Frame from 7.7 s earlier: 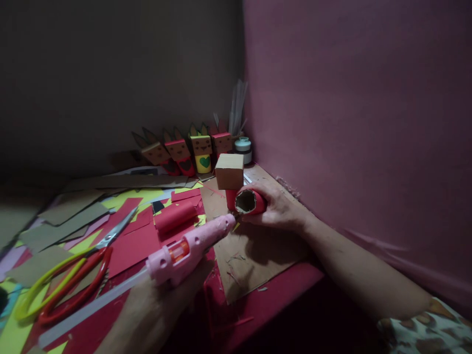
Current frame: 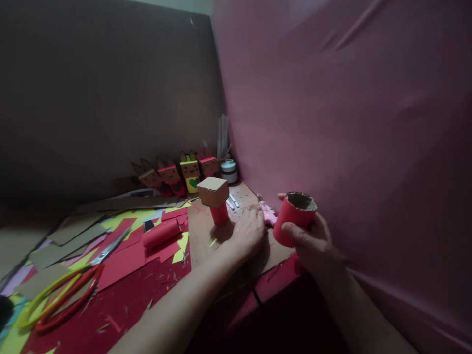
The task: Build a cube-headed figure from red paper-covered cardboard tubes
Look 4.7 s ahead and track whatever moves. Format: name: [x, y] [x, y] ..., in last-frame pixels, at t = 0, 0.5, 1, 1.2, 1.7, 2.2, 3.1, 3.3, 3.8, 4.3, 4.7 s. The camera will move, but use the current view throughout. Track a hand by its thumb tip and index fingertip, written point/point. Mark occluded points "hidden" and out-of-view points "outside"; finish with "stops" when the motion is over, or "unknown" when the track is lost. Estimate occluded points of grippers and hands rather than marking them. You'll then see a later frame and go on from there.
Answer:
red paper-covered tube: [294, 219] [248, 224] [202, 224] [171, 202] [156, 200] [133, 208] [147, 226] [148, 227] [150, 226] [150, 228] [154, 228]
cardboard cube on red tube: [215, 197] [215, 197] [215, 197] [215, 197] [210, 200] [190, 201] [199, 206] [200, 206] [198, 205] [195, 209] [195, 212]
right hand: [281, 224]/[280, 202] [246, 225]/[251, 209] [229, 228]/[232, 205] [230, 209]/[229, 190] [203, 223]/[209, 208] [198, 227]/[202, 209] [199, 233]/[203, 222] [200, 229]/[205, 221] [203, 221]/[205, 212] [205, 213]/[204, 212] [201, 221]/[203, 213]

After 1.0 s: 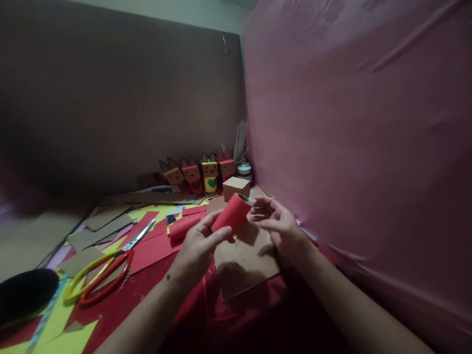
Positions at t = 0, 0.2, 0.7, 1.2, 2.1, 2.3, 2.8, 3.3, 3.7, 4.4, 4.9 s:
red paper-covered tube: [232, 215] [204, 194] [186, 192] [170, 197] [184, 213] [184, 215] [185, 215] [189, 215] [192, 215] [195, 223] [197, 226]
cardboard cube on red tube: [237, 189] [237, 189] [233, 197] [218, 196] [228, 200] [229, 199] [229, 198] [226, 202] [225, 204] [223, 212] [223, 214]
left hand: [233, 225]/[231, 213] [210, 202]/[207, 199] [189, 197]/[189, 198] [172, 202]/[172, 198] [171, 215]/[177, 214] [173, 213]/[178, 217] [183, 220]/[178, 210] [194, 225]/[178, 210] [196, 226]/[181, 211] [202, 235]/[187, 211] [195, 235]/[185, 213]
right hand: [255, 221]/[256, 202] [251, 206]/[249, 189] [225, 218]/[230, 205] [222, 221]/[226, 205] [225, 225]/[226, 216] [226, 221]/[229, 215] [231, 214]/[229, 207] [234, 206]/[228, 207] [229, 213]/[227, 208] [228, 227]/[226, 224] [229, 225]/[224, 217]

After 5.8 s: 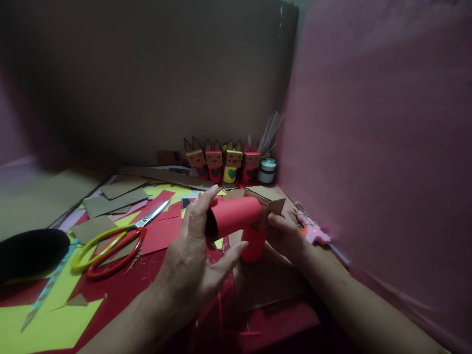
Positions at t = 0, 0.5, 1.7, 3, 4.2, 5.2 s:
red paper-covered tube: [234, 216] [233, 222] [271, 227] hidden [232, 230] [234, 229]
cardboard cube on red tube: [265, 210] [265, 212] [265, 198] [262, 214] stops
left hand: [235, 235]/[218, 188] [231, 231]/[230, 202] [240, 245]/[241, 212] unknown
right hand: [264, 216]/[252, 203] [264, 217]/[249, 207] [276, 209]/[247, 211] [266, 220]/[256, 187] [263, 222]/[252, 191] [263, 220]/[250, 190]

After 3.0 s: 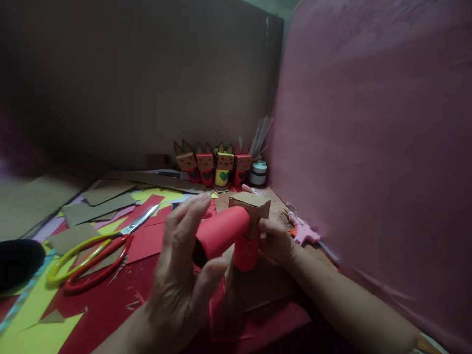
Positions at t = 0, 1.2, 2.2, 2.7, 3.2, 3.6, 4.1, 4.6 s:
red paper-covered tube: hidden [221, 232] [223, 231] [230, 209] [231, 216] [225, 223] [225, 224] [237, 187]
cardboard cube on red tube: [252, 215] [250, 218] [250, 218] [259, 213] [257, 215] [256, 216] [256, 214] [266, 199]
right hand: [256, 221]/[246, 189] [253, 223]/[243, 193] [253, 222]/[241, 193] [262, 207]/[250, 196] [262, 208]/[249, 200] [259, 213]/[247, 198] [259, 215]/[247, 191] [264, 202]/[277, 180]

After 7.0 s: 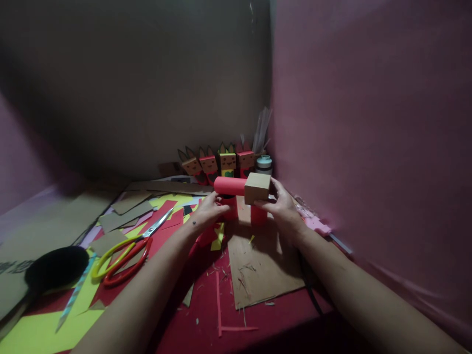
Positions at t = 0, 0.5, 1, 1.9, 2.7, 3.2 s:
left hand: [230, 209]/[231, 199] [236, 216]/[231, 202] stops
right hand: [253, 201]/[262, 176] [253, 204]/[264, 174] [255, 204]/[262, 172] [254, 209]/[259, 180] [254, 211]/[254, 194] [253, 213]/[254, 194]

